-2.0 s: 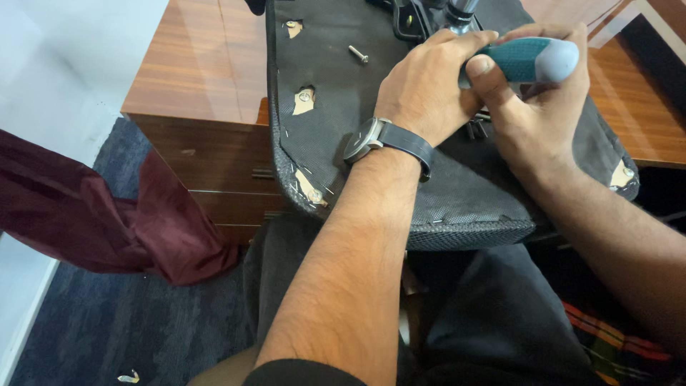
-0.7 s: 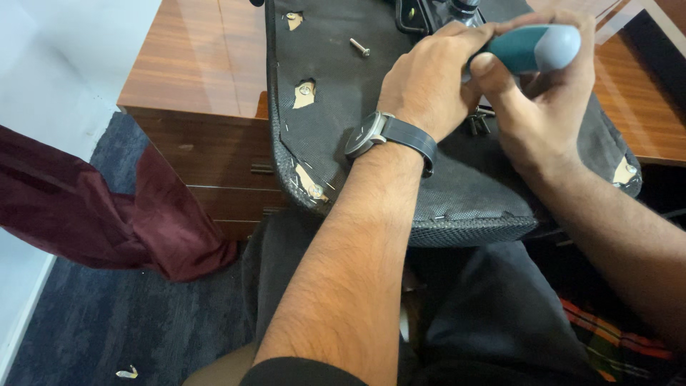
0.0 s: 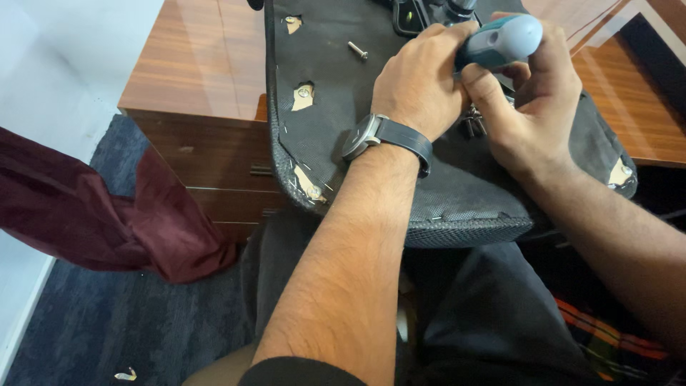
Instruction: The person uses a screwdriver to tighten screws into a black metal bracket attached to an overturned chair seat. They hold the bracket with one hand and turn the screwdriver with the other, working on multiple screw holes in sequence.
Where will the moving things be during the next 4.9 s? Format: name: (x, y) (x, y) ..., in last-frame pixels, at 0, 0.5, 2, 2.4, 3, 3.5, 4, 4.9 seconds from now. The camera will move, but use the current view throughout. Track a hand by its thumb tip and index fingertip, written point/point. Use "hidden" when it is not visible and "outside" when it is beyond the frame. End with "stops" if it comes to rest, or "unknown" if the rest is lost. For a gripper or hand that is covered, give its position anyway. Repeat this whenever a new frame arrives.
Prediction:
teal and grey screwdriver: (496, 44) (499, 47) (516, 64) (517, 61) (532, 49) (517, 63) (526, 59) (527, 58)
left hand: (468, 65)/(473, 16) (466, 73)/(469, 27) (477, 82)/(490, 31) (478, 87)/(492, 31) (482, 84)/(499, 21) (471, 85)/(496, 31) (476, 89)/(498, 23) (479, 87)/(496, 20)
right hand: (470, 77)/(499, 29) (465, 72)/(507, 31) (479, 80)/(508, 41) (481, 83)/(519, 41) (494, 89)/(531, 33) (487, 92)/(516, 50) (484, 74)/(524, 39) (483, 73)/(521, 38)

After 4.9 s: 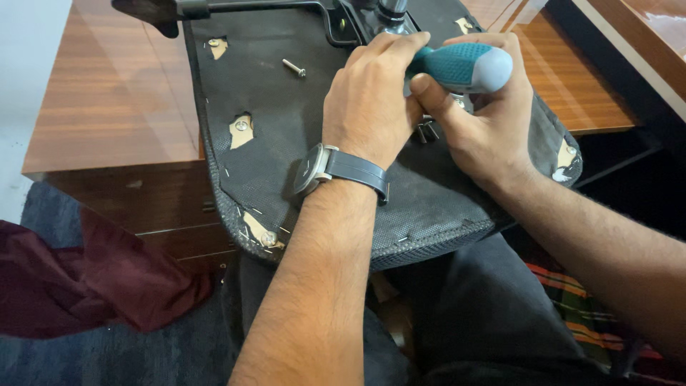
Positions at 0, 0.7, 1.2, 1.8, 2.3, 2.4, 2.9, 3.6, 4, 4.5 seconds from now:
teal and grey screwdriver: (458, 65) (454, 62) (465, 74) (455, 67) (454, 69) (454, 75) (465, 69) (465, 68) (472, 70) (466, 76)
left hand: (418, 95)/(423, 28) (413, 96)/(426, 33) (418, 89)/(418, 45) (420, 99)/(426, 36) (417, 96)/(430, 36) (420, 99)/(425, 30) (427, 89)/(421, 36) (429, 94)/(428, 32) (435, 95)/(427, 40) (426, 96)/(429, 38)
right hand: (417, 84)/(450, 46) (427, 95)/(454, 44) (422, 87)/(456, 50) (434, 102)/(460, 53) (433, 101)/(465, 54) (416, 87)/(463, 49) (428, 86)/(468, 50) (433, 95)/(462, 42) (431, 79)/(475, 46) (428, 87)/(463, 46)

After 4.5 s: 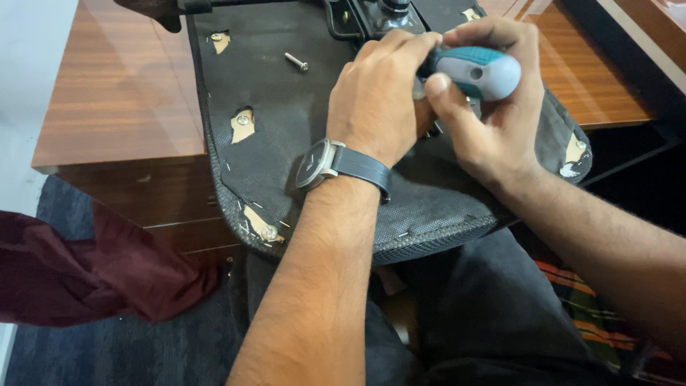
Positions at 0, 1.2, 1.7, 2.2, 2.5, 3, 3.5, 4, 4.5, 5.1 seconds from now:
right hand: (433, 83)/(468, 40) (440, 79)/(482, 42) (437, 85)/(465, 42) (432, 82)/(471, 36) (439, 93)/(472, 42) (433, 100)/(462, 51) (431, 94)/(457, 47) (441, 86)/(467, 37) (436, 97)/(453, 45) (426, 83)/(452, 48)

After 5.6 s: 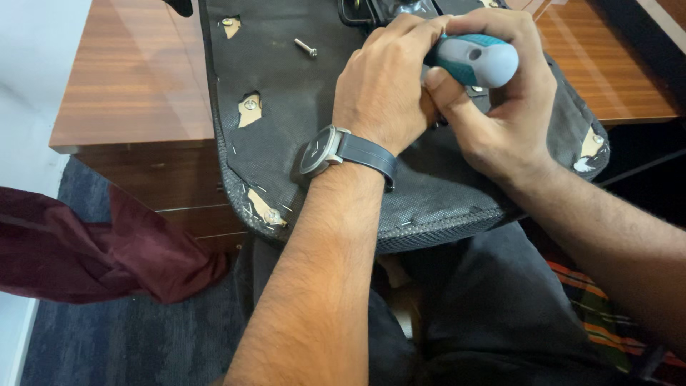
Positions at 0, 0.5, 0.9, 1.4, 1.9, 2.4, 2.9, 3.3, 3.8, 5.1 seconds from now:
teal and grey screwdriver: (472, 59) (472, 51) (472, 51) (466, 49) (473, 53) (479, 49) (478, 51) (478, 47) (482, 46) (473, 48)
right hand: (438, 81)/(466, 40) (452, 79)/(478, 28) (446, 77)/(470, 28) (444, 77)/(470, 26) (453, 78)/(473, 33) (455, 76)/(480, 29) (453, 76)/(476, 31) (444, 74)/(478, 28) (441, 64)/(486, 20) (443, 75)/(479, 30)

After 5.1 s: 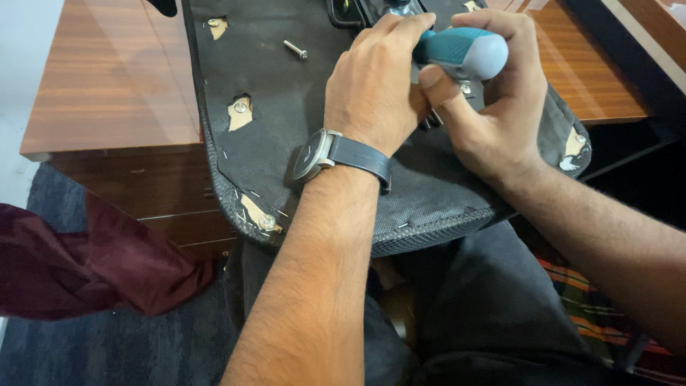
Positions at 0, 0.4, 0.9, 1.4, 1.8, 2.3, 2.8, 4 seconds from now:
left hand: (425, 88)/(426, 15) (427, 81)/(431, 15) (426, 77)/(434, 14) (429, 82)/(428, 16) (426, 83)/(430, 21) (428, 85)/(427, 22) (421, 77)/(427, 15) (431, 73)/(427, 14)

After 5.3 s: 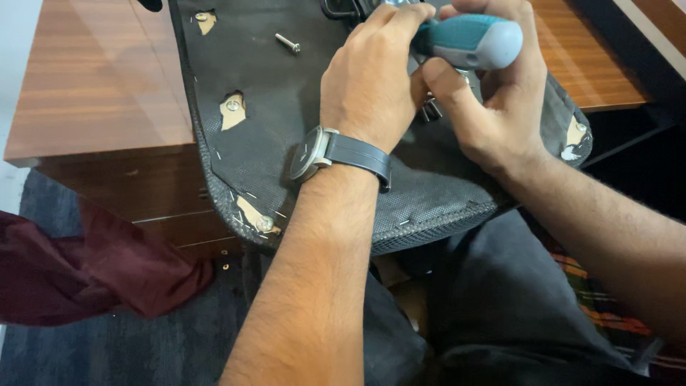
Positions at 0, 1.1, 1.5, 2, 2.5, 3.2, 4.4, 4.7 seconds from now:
left hand: (424, 68)/(428, 6) (420, 72)/outside (439, 68)/outside (419, 78)/(430, 5) (420, 75)/(425, 10) (424, 65)/(432, 7) (425, 71)/outside (435, 70)/(437, 3)
right hand: (432, 71)/(463, 23) (432, 69)/(469, 26) (435, 71)/(470, 18) (430, 74)/(465, 28) (438, 71)/(477, 21) stops

